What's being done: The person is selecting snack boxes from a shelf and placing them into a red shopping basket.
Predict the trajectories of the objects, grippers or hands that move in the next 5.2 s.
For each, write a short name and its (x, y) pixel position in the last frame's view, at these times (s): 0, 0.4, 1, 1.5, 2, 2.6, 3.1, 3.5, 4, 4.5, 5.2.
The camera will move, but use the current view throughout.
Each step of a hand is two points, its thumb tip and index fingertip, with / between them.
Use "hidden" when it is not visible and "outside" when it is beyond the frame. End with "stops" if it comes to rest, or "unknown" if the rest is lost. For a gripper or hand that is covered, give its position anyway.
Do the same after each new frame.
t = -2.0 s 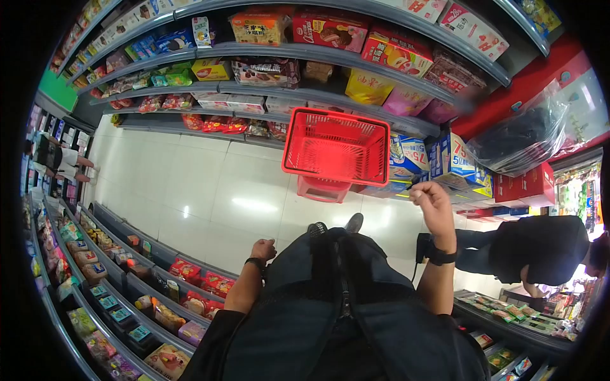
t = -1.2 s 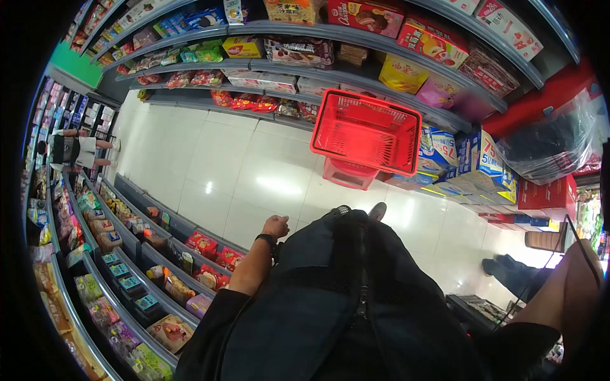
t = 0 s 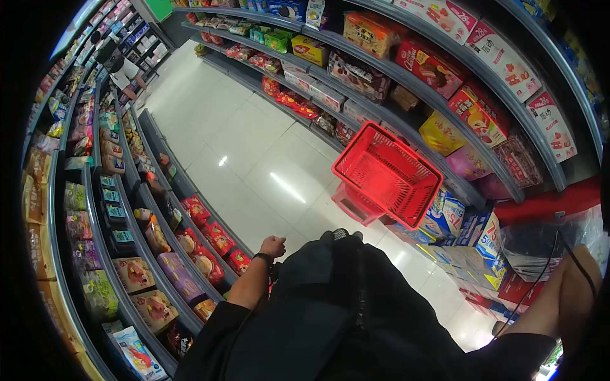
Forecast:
left hand: (285, 235)/(282, 239) (304, 242)/(300, 248) (289, 224)/(287, 230) (246, 191)/(243, 194) (256, 176)/(253, 179) (294, 173)/(290, 175) (308, 145)/(303, 147) (299, 126)/(294, 127) (301, 116)/(295, 118) (304, 111)/(299, 114) (365, 83)/(358, 81)

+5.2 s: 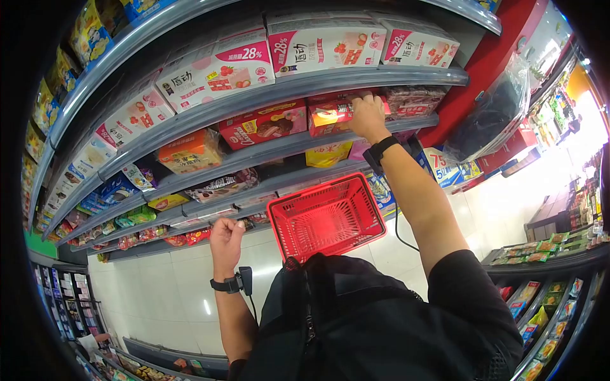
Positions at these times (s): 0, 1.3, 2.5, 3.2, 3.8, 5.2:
red and yellow berry pie box: (345, 111) (292, 201) (342, 222) (345, 215) (345, 224) (311, 224)
left hand: (238, 222)/(233, 228) (281, 214)/(275, 191) (260, 236)/(261, 235) (250, 246)/(251, 246) unknown
right hand: (350, 118)/(352, 96) (320, 196)/(314, 180) (353, 232)/(356, 232) (350, 222)/(352, 227) (358, 235)/(359, 234) (324, 217)/(324, 212)

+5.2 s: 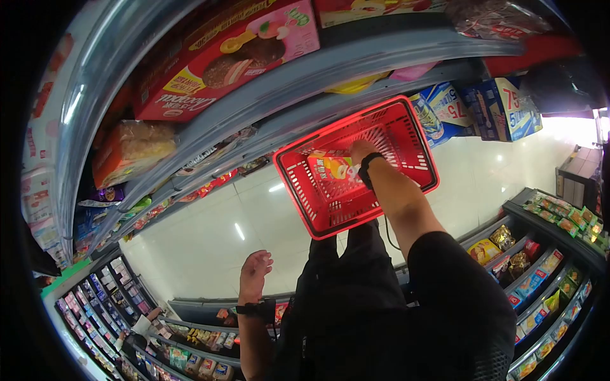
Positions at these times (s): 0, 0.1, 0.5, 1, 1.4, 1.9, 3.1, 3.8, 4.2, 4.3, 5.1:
red and pink Chocopai box: (229, 57) (229, 57) (229, 57) (229, 57) (229, 57) (229, 57) (229, 57) (229, 57) (229, 57) (229, 57) (214, 68)
left hand: (263, 255)/(265, 250) (261, 257)/(262, 253) (264, 254)/(266, 251) (267, 253)/(268, 250) (269, 253)/(270, 250) (269, 252)/(270, 249) (271, 253)/(272, 249) (272, 256)/(273, 253) (274, 245)/(276, 239) (271, 235)/(274, 227) (211, 256)/(215, 242)
right hand: (353, 158)/(352, 149) (354, 156)/(353, 149) (359, 137)/(361, 133) (350, 139)/(356, 135) (350, 140)/(361, 135) (350, 143)/(356, 143) (352, 134)/(362, 144) (350, 138)/(354, 150) (368, 141)/(370, 141) (389, 137)/(388, 134) (282, 8)/(309, 3)

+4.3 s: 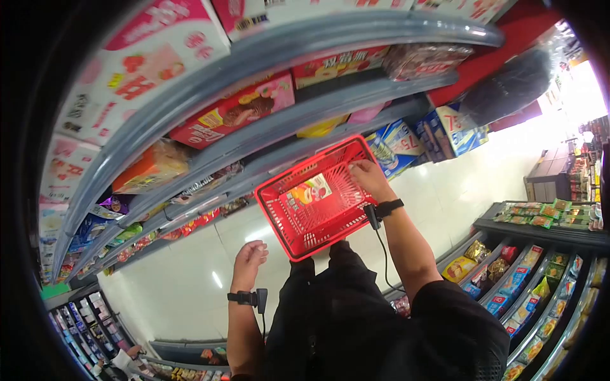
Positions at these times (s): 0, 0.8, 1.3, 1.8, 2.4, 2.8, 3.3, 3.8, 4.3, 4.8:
red and pink Chocopai box: (234, 111) (227, 110) (225, 112) (249, 105) (297, 205) (312, 198) (303, 193) stops
left hand: (260, 246)/(262, 241) (215, 251)/(218, 241) (213, 232)/(217, 223) (223, 216)/(223, 206) (267, 228)/(261, 211) (260, 245)/(258, 240) (242, 274)/(240, 271) (242, 259)/(240, 255) (244, 246)/(246, 239) (245, 254)/(246, 246)
right hand: (349, 164)/(349, 163) (278, 77)/(292, 72) (267, 112)/(279, 66) (306, 118)/(321, 69) (348, 200)/(338, 169) (340, 186)/(338, 175) (322, 182)/(323, 176) (331, 171)/(331, 166) (363, 47)/(377, 40) (343, 45)/(370, 31)

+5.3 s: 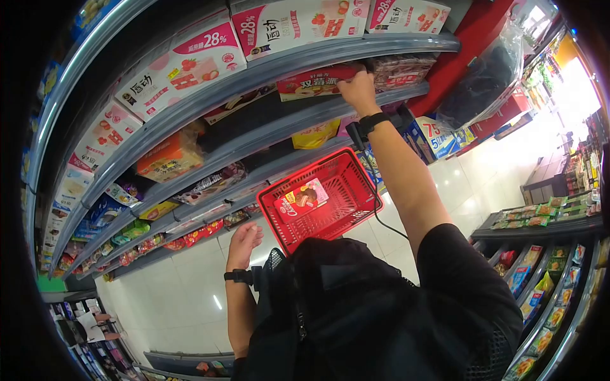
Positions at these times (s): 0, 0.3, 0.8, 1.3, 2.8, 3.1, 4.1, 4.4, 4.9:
red berry pie box with wide lettering: (319, 83) (317, 86) (317, 85) (317, 93) (292, 203) (304, 211) (297, 197) stops
left hand: (254, 225)/(256, 221) (253, 224)/(256, 221) (257, 225)/(259, 222) (259, 232)/(261, 230) (258, 222)/(261, 216) (268, 239)/(269, 235) (237, 255)/(238, 253) (240, 243)/(243, 239) (249, 280)/(252, 274)
right hand: (338, 80)/(354, 68) (344, 87)/(359, 64) (346, 86)/(361, 62) (345, 101)/(359, 76) (333, 195)/(329, 189) (334, 199)/(332, 194) (319, 183)/(318, 178) (311, 132)/(306, 129) (253, 81)/(252, 60)

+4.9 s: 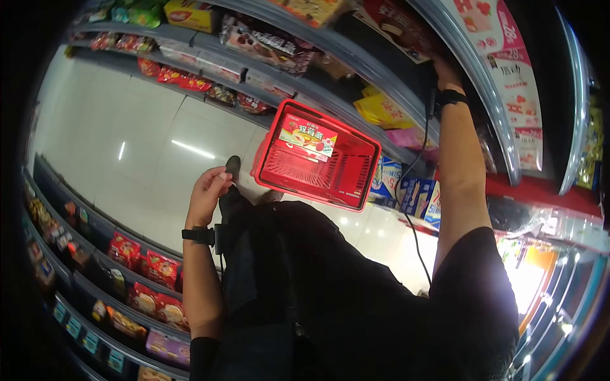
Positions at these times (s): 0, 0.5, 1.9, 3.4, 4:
red Orion chocolate pie box: (396, 27) (397, 31) (358, 172) (311, 134) (313, 133)
left hand: (223, 172)/(226, 167) (220, 175)/(221, 168) (312, 172)/(317, 134) (249, 140)/(244, 143) (259, 127)/(256, 127)
right hand: (424, 43)/(437, 33) (423, 47)/(440, 32) (404, 198)/(420, 174) (340, 144)/(341, 141) (342, 140)/(341, 140)

